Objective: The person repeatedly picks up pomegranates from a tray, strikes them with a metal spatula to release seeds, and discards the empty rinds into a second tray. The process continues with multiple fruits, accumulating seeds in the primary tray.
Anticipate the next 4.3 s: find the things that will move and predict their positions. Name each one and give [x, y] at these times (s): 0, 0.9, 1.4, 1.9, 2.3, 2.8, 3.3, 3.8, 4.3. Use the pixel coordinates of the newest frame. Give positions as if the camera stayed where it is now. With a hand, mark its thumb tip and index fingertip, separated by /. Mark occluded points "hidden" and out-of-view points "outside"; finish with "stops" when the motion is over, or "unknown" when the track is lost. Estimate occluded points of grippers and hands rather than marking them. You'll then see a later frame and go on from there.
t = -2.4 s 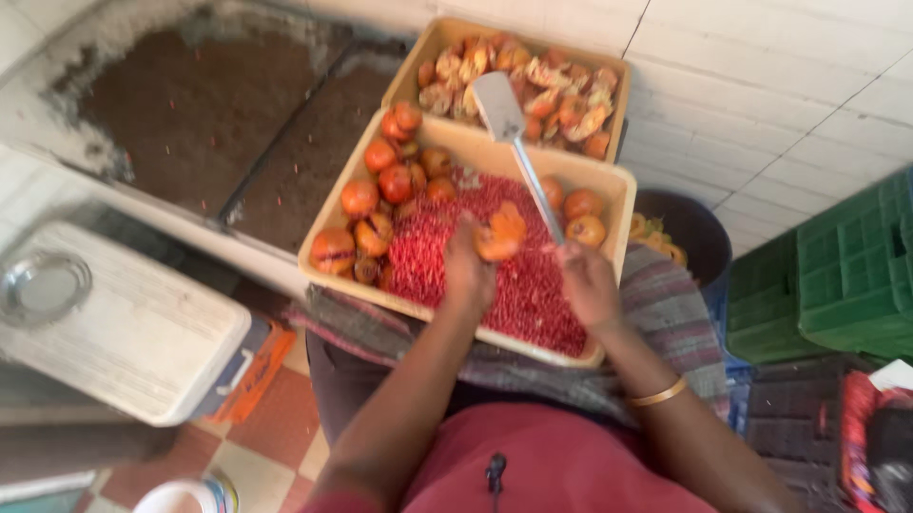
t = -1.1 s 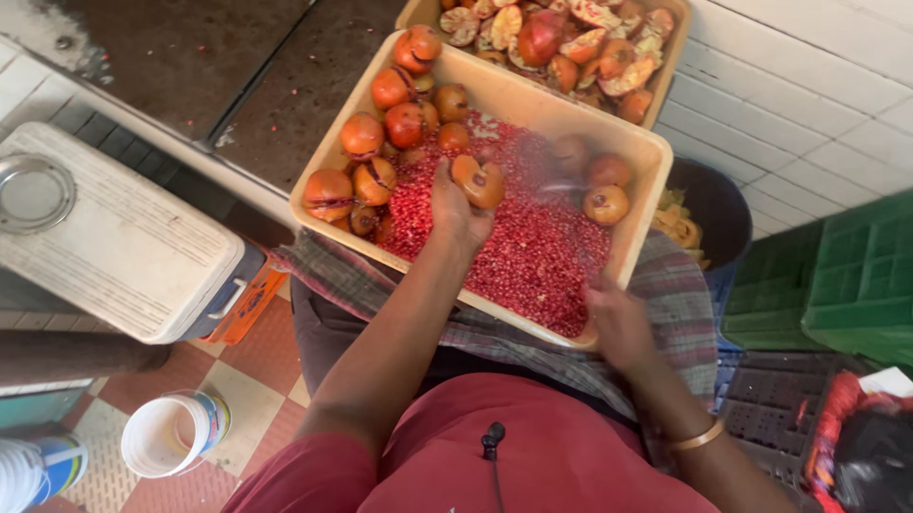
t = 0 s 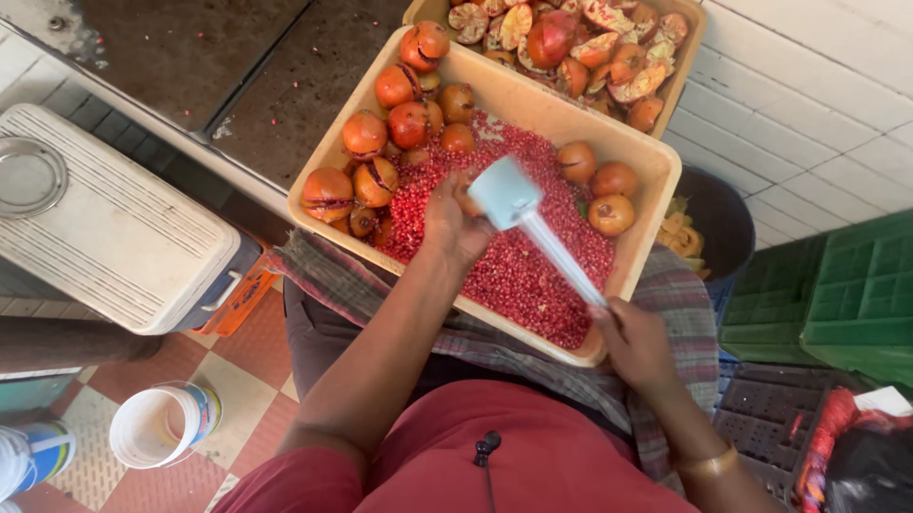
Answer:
metal spatula: [539, 232] [798, 316] [536, 240] [603, 248] [656, 255] [670, 261] [662, 264] [670, 209] hidden
orange pomegranate half with crown: [468, 197] [480, 200] [471, 208] [480, 209] [492, 125] hidden hidden hidden hidden
broken pomegranate rind piece: hidden hidden hidden hidden hidden [600, 25] [589, 4] [520, 116] [522, 168]
left hand: [447, 174]/[470, 171] [446, 166]/[473, 169] [432, 170]/[460, 176] [432, 181]/[465, 188] [458, 81]/[489, 105] [573, 38]/outside [575, 5]/outside [507, 113]/[536, 130] [503, 162]/[513, 160]
right hand: [600, 323]/[601, 335] [704, 329]/[668, 332] [597, 328]/[609, 342] [656, 316]/[641, 332] [647, 328]/[634, 354] [643, 339]/[625, 357] [639, 341]/[623, 353] [675, 320]/[666, 336] [688, 329]/[670, 335]

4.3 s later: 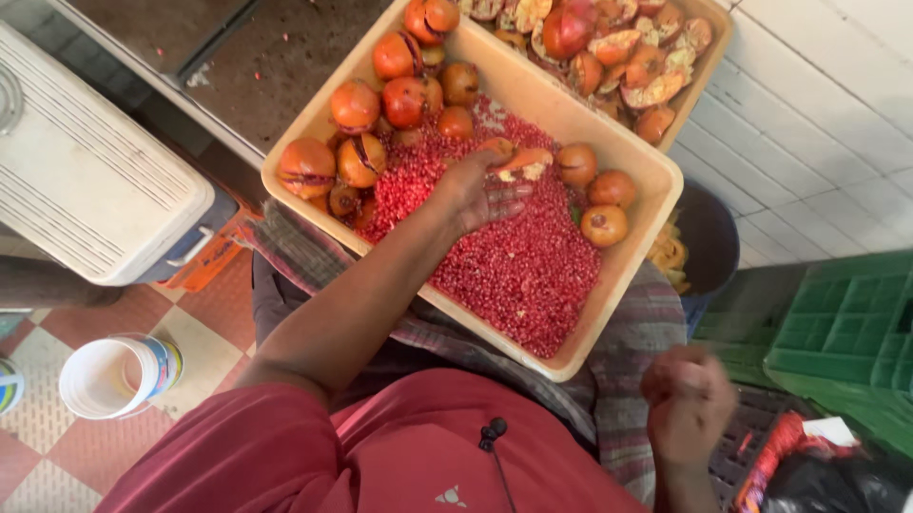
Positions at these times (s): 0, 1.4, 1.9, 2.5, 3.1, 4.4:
metal spatula: hidden [640, 244] [712, 283] [684, 267] [675, 264] [574, 162]
orange-yellow pomegranate: [455, 124] [455, 124] [455, 124] [455, 124] hidden [491, 191]
red-orange scored pomegranate: [405, 101] [405, 101] [405, 101] [403, 97] [517, 129] [517, 129]
left hand: [500, 152]/[511, 151] [512, 157]/[525, 165] [449, 68]/[413, 23] [426, 135]/[423, 72] [470, 151]/[464, 112] [460, 181]/[472, 164]
right hand: [663, 353]/[644, 355] [633, 344]/[629, 367] [644, 369]/[622, 380] [629, 377]/[604, 386] [620, 374]/[600, 390] [591, 260]/[573, 262]

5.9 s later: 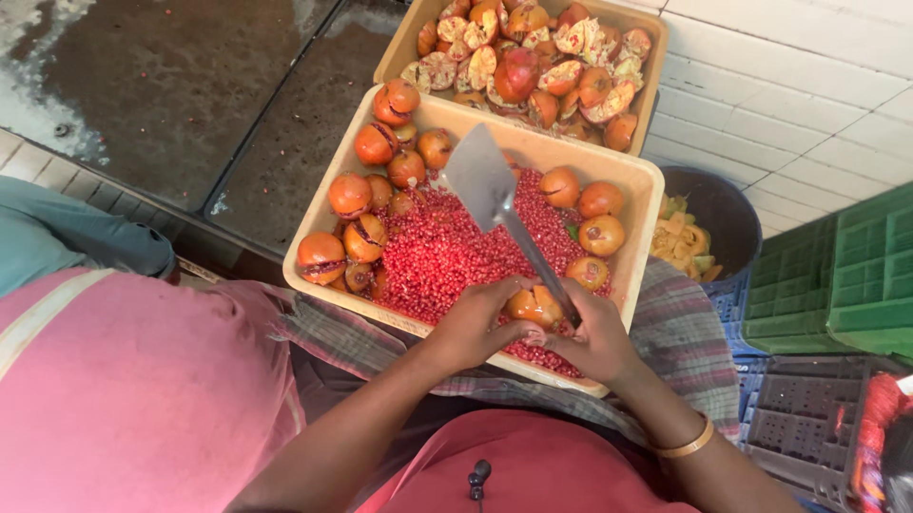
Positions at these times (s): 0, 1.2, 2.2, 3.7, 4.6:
metal spatula: [516, 228] [620, 167] [781, 325] [529, 264] [819, 372]
orange-yellow pomegranate: [535, 305] [498, 246] [461, 217] [459, 214] [468, 218]
left hand: [538, 333]/[537, 283] [514, 252]/[493, 228] [420, 200]/[466, 185] [428, 196]/[475, 194] [428, 218]/[459, 201]
right hand: [532, 340]/[541, 285] [537, 261]/[564, 226] [614, 336]/[622, 361] [594, 345]/[611, 354] [738, 369]/[699, 360]

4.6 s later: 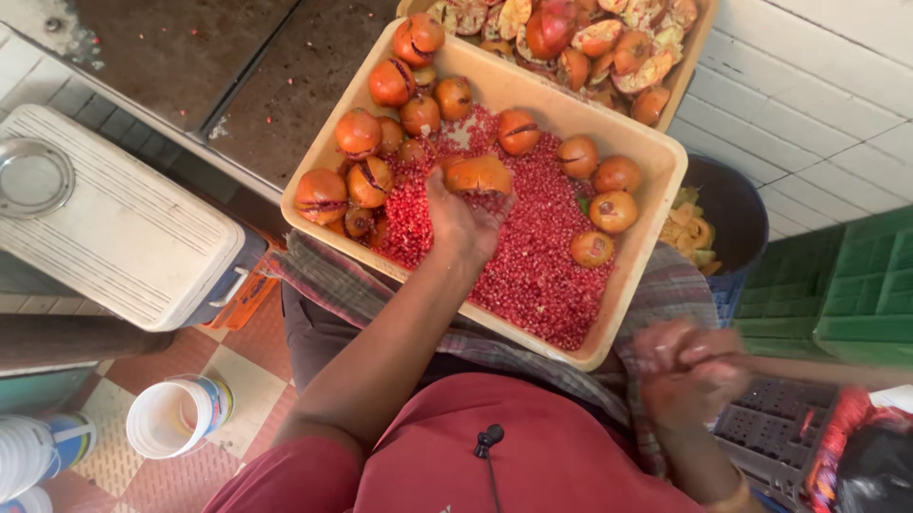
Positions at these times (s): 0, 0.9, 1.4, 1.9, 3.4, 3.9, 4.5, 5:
metal spatula: [813, 370] [608, 198] [820, 387] [582, 217] [813, 362] [548, 243] [654, 205] [641, 196]
orange-yellow pomegranate: [478, 177] [477, 174] [485, 175] [480, 185] [476, 191] [475, 210] [556, 322] [558, 325]
left hand: [436, 171]/[470, 158] [446, 164]/[480, 156] [445, 154]/[481, 150] [457, 151]/[486, 152] [444, 154]/[477, 156] [427, 173]/[468, 169] [515, 244]/[509, 221] [525, 339]/[548, 320]
right hand: [731, 359]/[693, 346] [623, 328]/[620, 322] [634, 325]/[630, 341] [619, 341]/[620, 327] [724, 364]/[688, 358] [608, 332]/[617, 342] [631, 294]/[621, 309] [612, 266]/[598, 273]

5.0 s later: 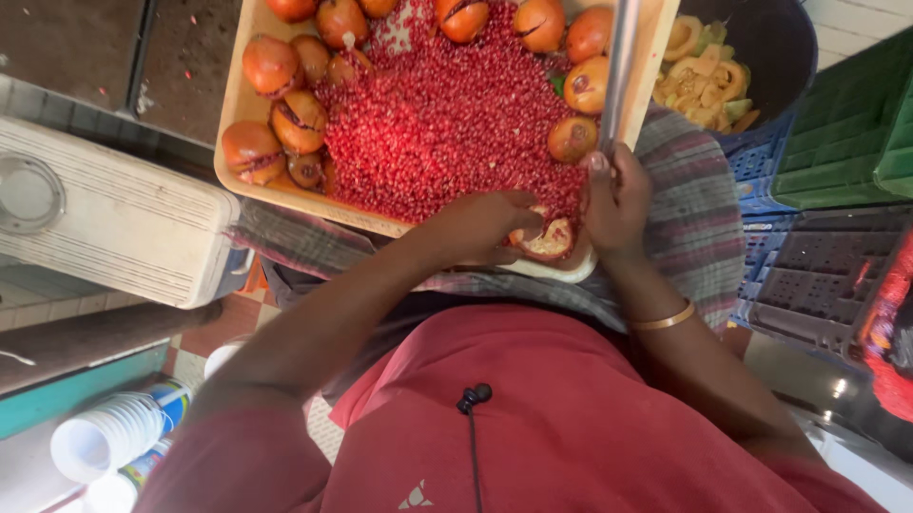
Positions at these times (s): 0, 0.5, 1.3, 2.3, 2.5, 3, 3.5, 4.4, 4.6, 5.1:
metal spatula: [622, 57] [639, 24] [563, 32] [552, 13] [872, 190] [599, 63] [442, 107] [579, 18] [508, 11] [486, 144]
orange-yellow pomegranate: [544, 237] outside outside hidden hidden hidden hidden hidden hidden hidden
red-orange scored pomegranate: [461, 16] [461, 16] [485, 54] [531, 172] [531, 172] [531, 172] [488, 200] [517, 146] [489, 137] [412, 77]
small pomegranate wedge: hidden hidden hidden [416, 93] [414, 96] [450, 123] hidden hidden hidden hidden
left hand: [517, 255]/[538, 230] outside [472, 110]/[486, 86] [394, 114]/[396, 96] [385, 103]/[404, 84] [414, 110]/[466, 116] [483, 212]/[492, 158] [510, 152]/[489, 102] [460, 109]/[469, 95] [371, 74]/[414, 49]
right hand: [598, 155]/[585, 166] [592, 157]/[580, 169] [539, 166]/[550, 154] [590, 150]/[583, 147] [775, 201]/[711, 204] [565, 201]/[574, 192] [511, 223]/[496, 170] [531, 156]/[552, 109] [531, 153]/[542, 132] [570, 213]/[579, 225]

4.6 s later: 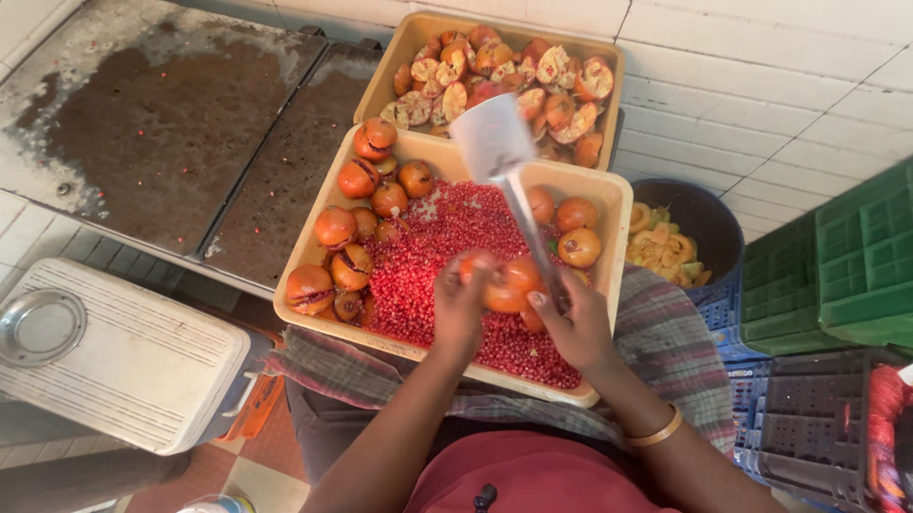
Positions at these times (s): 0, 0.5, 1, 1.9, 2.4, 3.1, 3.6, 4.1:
metal spatula: [516, 197] [498, 288] [609, 253] [512, 281] [566, 258] [599, 244] [782, 344] [521, 281]
red-orange scored pomegranate: [502, 282] [437, 237] [440, 250] [439, 255] [445, 265] [431, 261] [438, 261] [442, 270]
left hand: [480, 260]/[485, 251] [406, 234]/[441, 218] [416, 244]/[438, 228] [397, 247]/[429, 237] [406, 251]/[438, 238] [403, 250]/[426, 240] [405, 248]/[423, 236] [408, 252]/[433, 244]
right hand: [538, 294]/[545, 279] [574, 346]/[581, 358] [615, 346]/[603, 355] [590, 358]/[595, 367] [603, 355]/[601, 364] [623, 349]/[618, 365] [620, 367]/[621, 373] [595, 368]/[596, 362]

